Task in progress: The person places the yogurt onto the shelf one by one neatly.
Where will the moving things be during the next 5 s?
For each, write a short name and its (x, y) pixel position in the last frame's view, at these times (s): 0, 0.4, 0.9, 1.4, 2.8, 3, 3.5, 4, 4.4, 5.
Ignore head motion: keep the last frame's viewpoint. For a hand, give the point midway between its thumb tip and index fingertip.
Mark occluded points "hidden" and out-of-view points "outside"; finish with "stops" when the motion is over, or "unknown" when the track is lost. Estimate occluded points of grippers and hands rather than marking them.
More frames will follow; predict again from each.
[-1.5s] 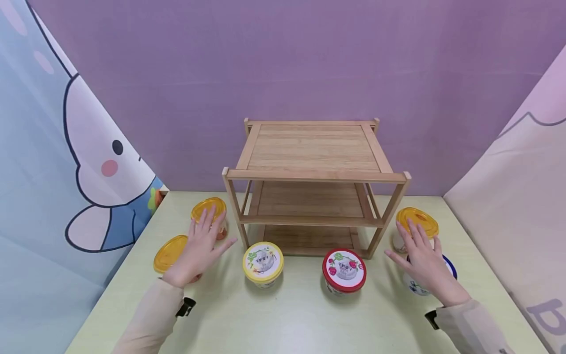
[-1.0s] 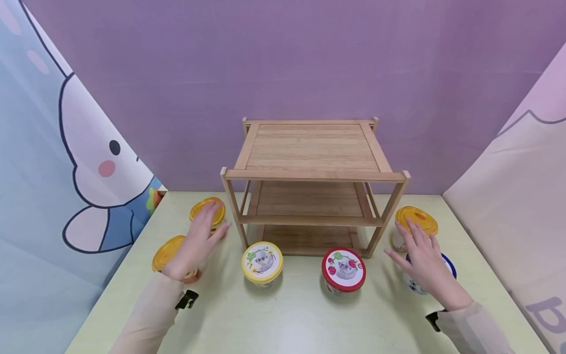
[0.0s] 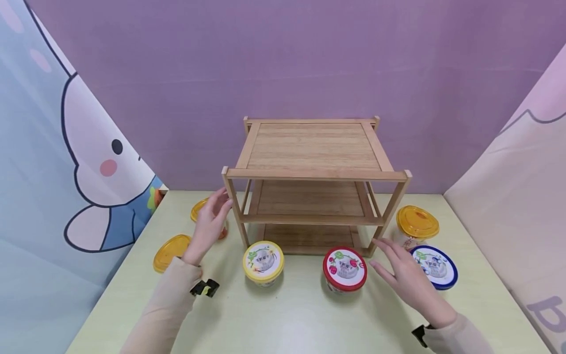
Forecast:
right hand: (370, 252) (357, 259) (344, 270) (340, 275) (343, 274) (342, 273) (342, 275) (341, 274) (340, 273) (338, 271)

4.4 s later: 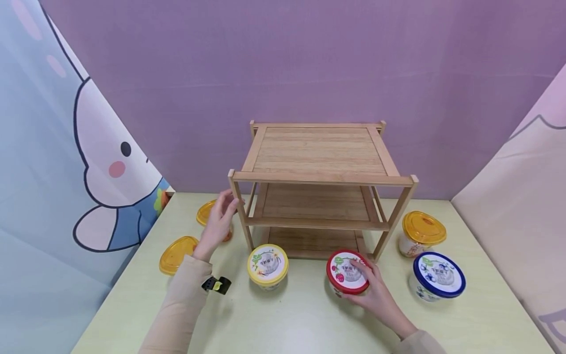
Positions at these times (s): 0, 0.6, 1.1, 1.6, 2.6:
yogurt tub with red lid: (348, 275) (345, 274) (346, 263) (348, 240) (326, 169)
right hand: (344, 278) (342, 276) (345, 265) (346, 244) (326, 165)

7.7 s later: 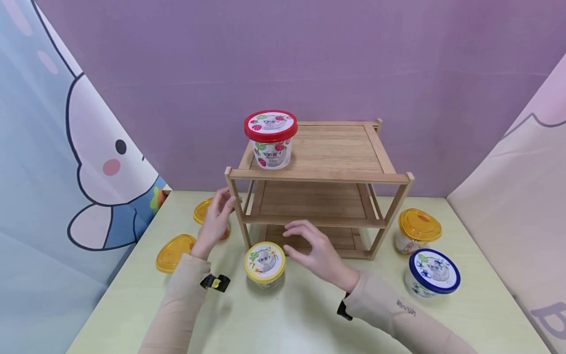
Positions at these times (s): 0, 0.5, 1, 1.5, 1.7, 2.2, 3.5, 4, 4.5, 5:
right hand: (282, 243) (279, 267) (274, 270) (268, 271) (267, 271) (266, 272) (266, 268) stops

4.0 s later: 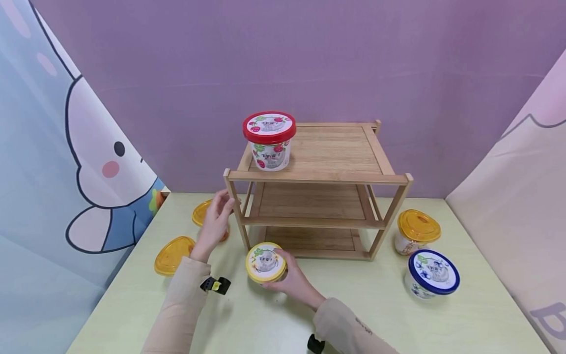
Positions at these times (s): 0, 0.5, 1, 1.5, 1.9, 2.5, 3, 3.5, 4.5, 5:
yogurt tub with yellow lid: (266, 265) (266, 265) (265, 266) (265, 266) (267, 265) (278, 251) (291, 237) (306, 220) (344, 165) (351, 143)
right hand: (267, 267) (264, 266) (263, 268) (262, 268) (265, 267) (278, 254) (292, 241) (311, 221) (351, 154) (357, 129)

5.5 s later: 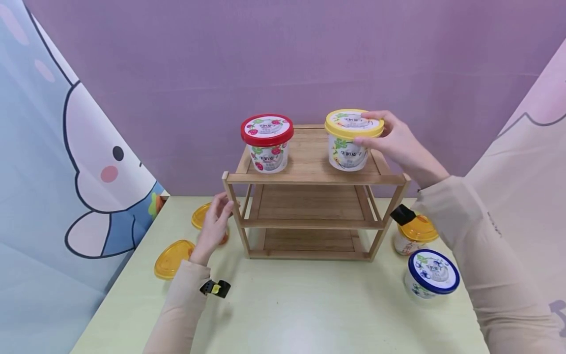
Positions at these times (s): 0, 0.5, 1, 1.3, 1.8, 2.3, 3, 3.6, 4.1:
right hand: (357, 126) (361, 127) (362, 128) (364, 129) (364, 129) (369, 126) (390, 135) (401, 171) (412, 203)

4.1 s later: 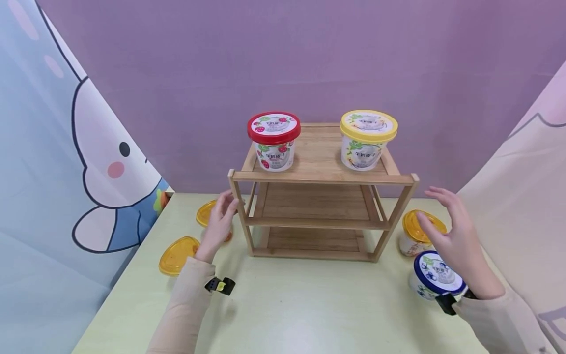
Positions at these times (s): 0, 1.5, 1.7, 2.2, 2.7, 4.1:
right hand: (421, 204) (435, 264) (433, 267) (431, 274) (429, 275) (425, 272)

